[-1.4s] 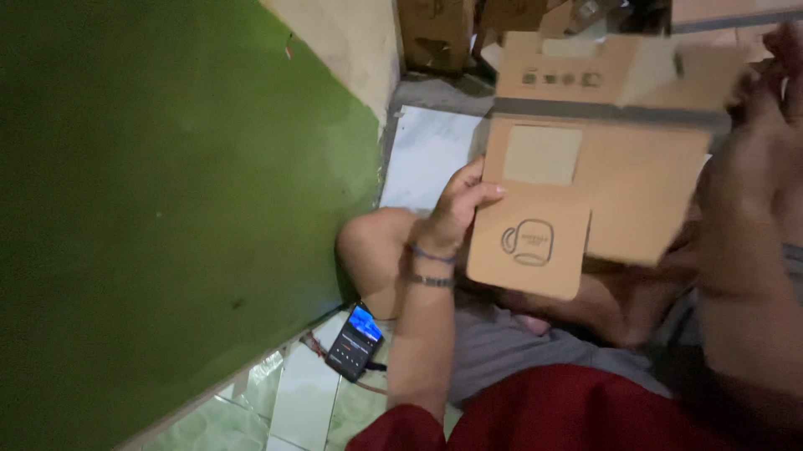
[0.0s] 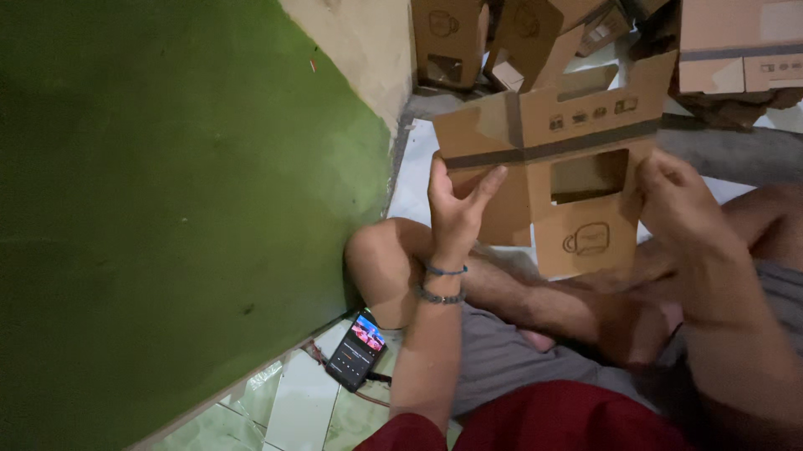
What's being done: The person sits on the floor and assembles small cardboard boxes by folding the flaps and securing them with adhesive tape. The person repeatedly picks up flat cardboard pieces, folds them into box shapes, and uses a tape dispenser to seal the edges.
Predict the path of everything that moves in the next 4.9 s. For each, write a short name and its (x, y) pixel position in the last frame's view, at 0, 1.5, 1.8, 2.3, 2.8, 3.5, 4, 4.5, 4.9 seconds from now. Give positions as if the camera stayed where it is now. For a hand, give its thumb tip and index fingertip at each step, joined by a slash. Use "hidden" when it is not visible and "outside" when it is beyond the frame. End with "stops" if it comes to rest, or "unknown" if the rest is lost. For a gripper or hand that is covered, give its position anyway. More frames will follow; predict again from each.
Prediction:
brown cardboard mug box with window: (558, 169) (578, 214) (592, 226) (582, 254) (600, 207) (577, 173) (549, 161) (566, 167) (552, 171)
left hand: (504, 177)/(474, 148) (549, 207)/(525, 135) (552, 201)/(536, 147) (519, 197)/(514, 223) (556, 199)/(545, 159) (563, 228)/(518, 139) (547, 206)/(505, 140) (561, 203)/(554, 188) (530, 206)/(529, 210)
right hand: (636, 159)/(612, 167) (654, 166)/(640, 157) (694, 149)/(650, 164) (639, 158)/(611, 181) (711, 136)/(680, 131) (630, 165)/(635, 144) (581, 199)/(571, 176) (571, 206)/(571, 196) (592, 196)/(595, 179)

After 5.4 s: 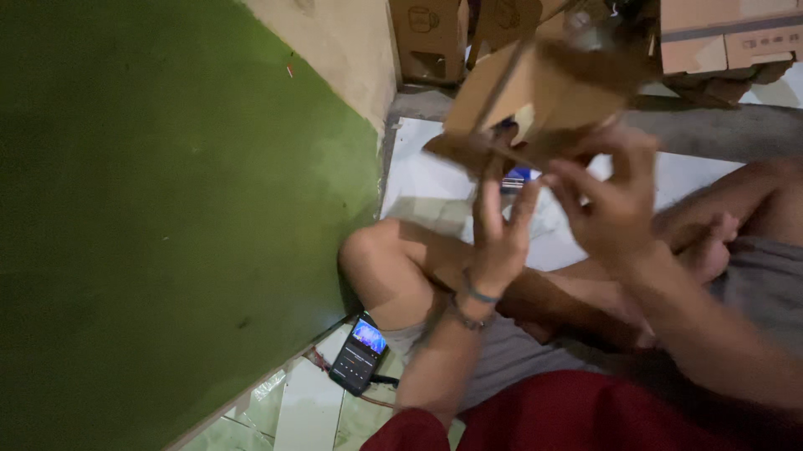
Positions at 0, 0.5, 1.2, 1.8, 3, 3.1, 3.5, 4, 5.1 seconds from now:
brown cardboard mug box with window: (533, 110) (528, 163) (524, 140) (492, 167) (438, 133) (442, 134) (440, 135) (444, 136) (478, 151)
blue tape dispenser with tape roll: (517, 150) (517, 150) (517, 150) (517, 150) (500, 151) (503, 154) (504, 157) (510, 157) hidden
left hand: (536, 191)/(511, 151) (532, 218)/(537, 192) (540, 203)/(537, 171) (519, 229)/(523, 203) (467, 178)/(446, 147) (472, 178)/(450, 146) (471, 178)/(448, 147) (473, 176)/(448, 146) (484, 185)/(470, 160)
right hand: (546, 184)/(554, 168) (652, 139)/(585, 111) (552, 161)/(566, 106) (543, 182)/(526, 117) (513, 178)/(525, 174) (512, 175)/(524, 175) (523, 174)/(524, 182) (542, 184)/(541, 198) (512, 217)/(520, 217)

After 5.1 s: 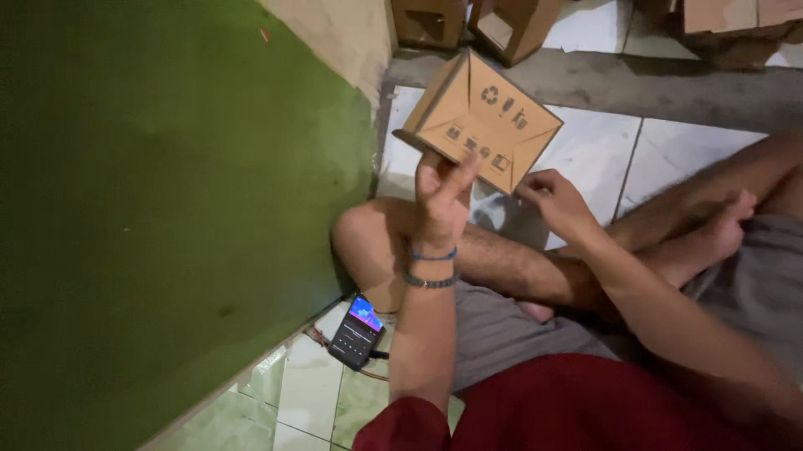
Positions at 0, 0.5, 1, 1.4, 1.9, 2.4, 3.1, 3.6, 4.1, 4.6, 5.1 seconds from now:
brown cardboard mug box with window: (477, 121) (493, 121) (498, 118) (497, 119) (483, 115) (509, 119) hidden hidden hidden hidden hidden
brown cardboard mug box with window: (745, 14) (745, 14) (745, 14) (745, 14) (745, 14) (745, 14) (745, 14) (745, 14) outside outside (600, 175)
left hand: (483, 160)/(468, 132) (513, 170)/(512, 140) (532, 177)/(536, 155) (533, 177)/(538, 158) (506, 166)/(501, 147) (543, 187)/(544, 171) (531, 176)/(540, 155) (539, 160)/(551, 140) (545, 156)/(560, 139) (550, 159)/(563, 147) (467, 145)/(529, 139)
right hand: (513, 192)/(522, 191) (568, 201)/(585, 124) (564, 152)/(586, 136) (560, 144)/(584, 137) (536, 174)/(569, 132) (558, 142)/(576, 100) unknown

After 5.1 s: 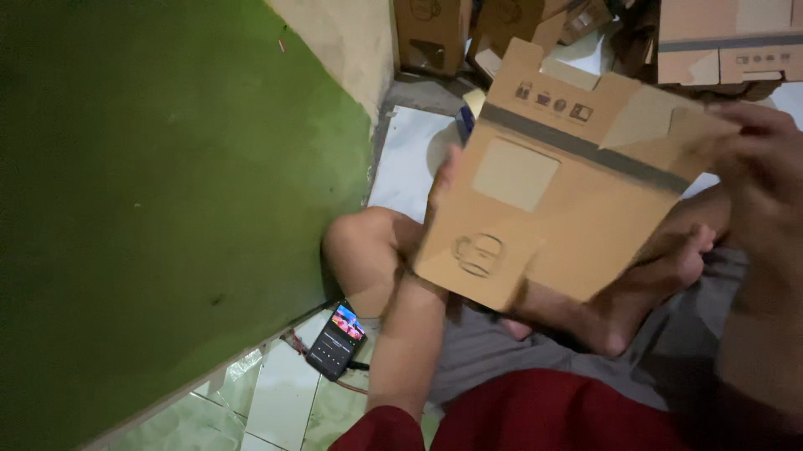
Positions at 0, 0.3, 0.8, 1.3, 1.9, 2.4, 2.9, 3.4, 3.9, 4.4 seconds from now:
brown cardboard mug box with window: (565, 182) (589, 169) (561, 173) (555, 171) (541, 165) (557, 200) (556, 223) (551, 236) (569, 150) (593, 160)
left hand: (458, 164)/(514, 163) (498, 182)/(513, 153) (538, 244)/(546, 189) (505, 184)/(482, 146) (523, 190)/(438, 126) (519, 202)/(484, 126) (499, 194)/(507, 148) (498, 183)/(491, 193) (538, 191)/(494, 126) (558, 220)/(514, 131)
right hand: (726, 145)/(711, 152) (702, 141)/(717, 97) (566, 198)/(612, 103) (615, 202)/(604, 182) (609, 159)/(603, 181) (633, 172)/(612, 148) (653, 158)/(610, 182) (640, 152)/(585, 160) (638, 130)/(660, 108) (590, 160)/(595, 144)

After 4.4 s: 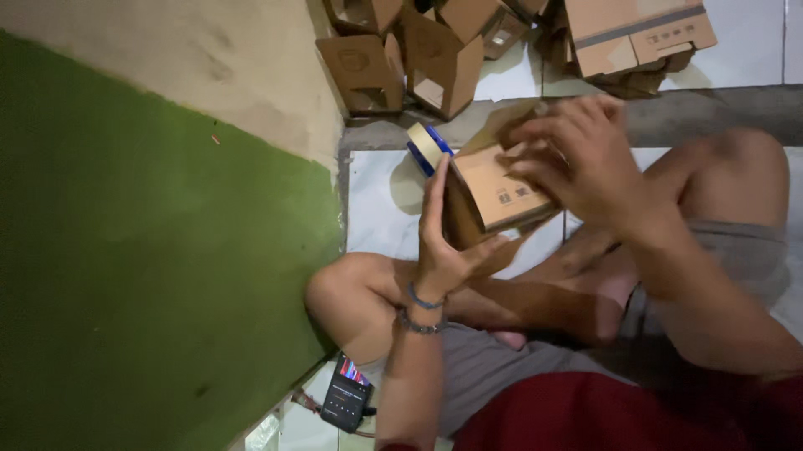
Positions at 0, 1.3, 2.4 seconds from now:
brown cardboard mug box with window: (508, 188) (490, 171) (454, 189)
left hand: (504, 241)/(446, 166) (457, 217)/(453, 206) (479, 252)/(477, 216)
right hand: (524, 174)/(525, 159) (525, 195)/(531, 170) (510, 201)/(486, 154)

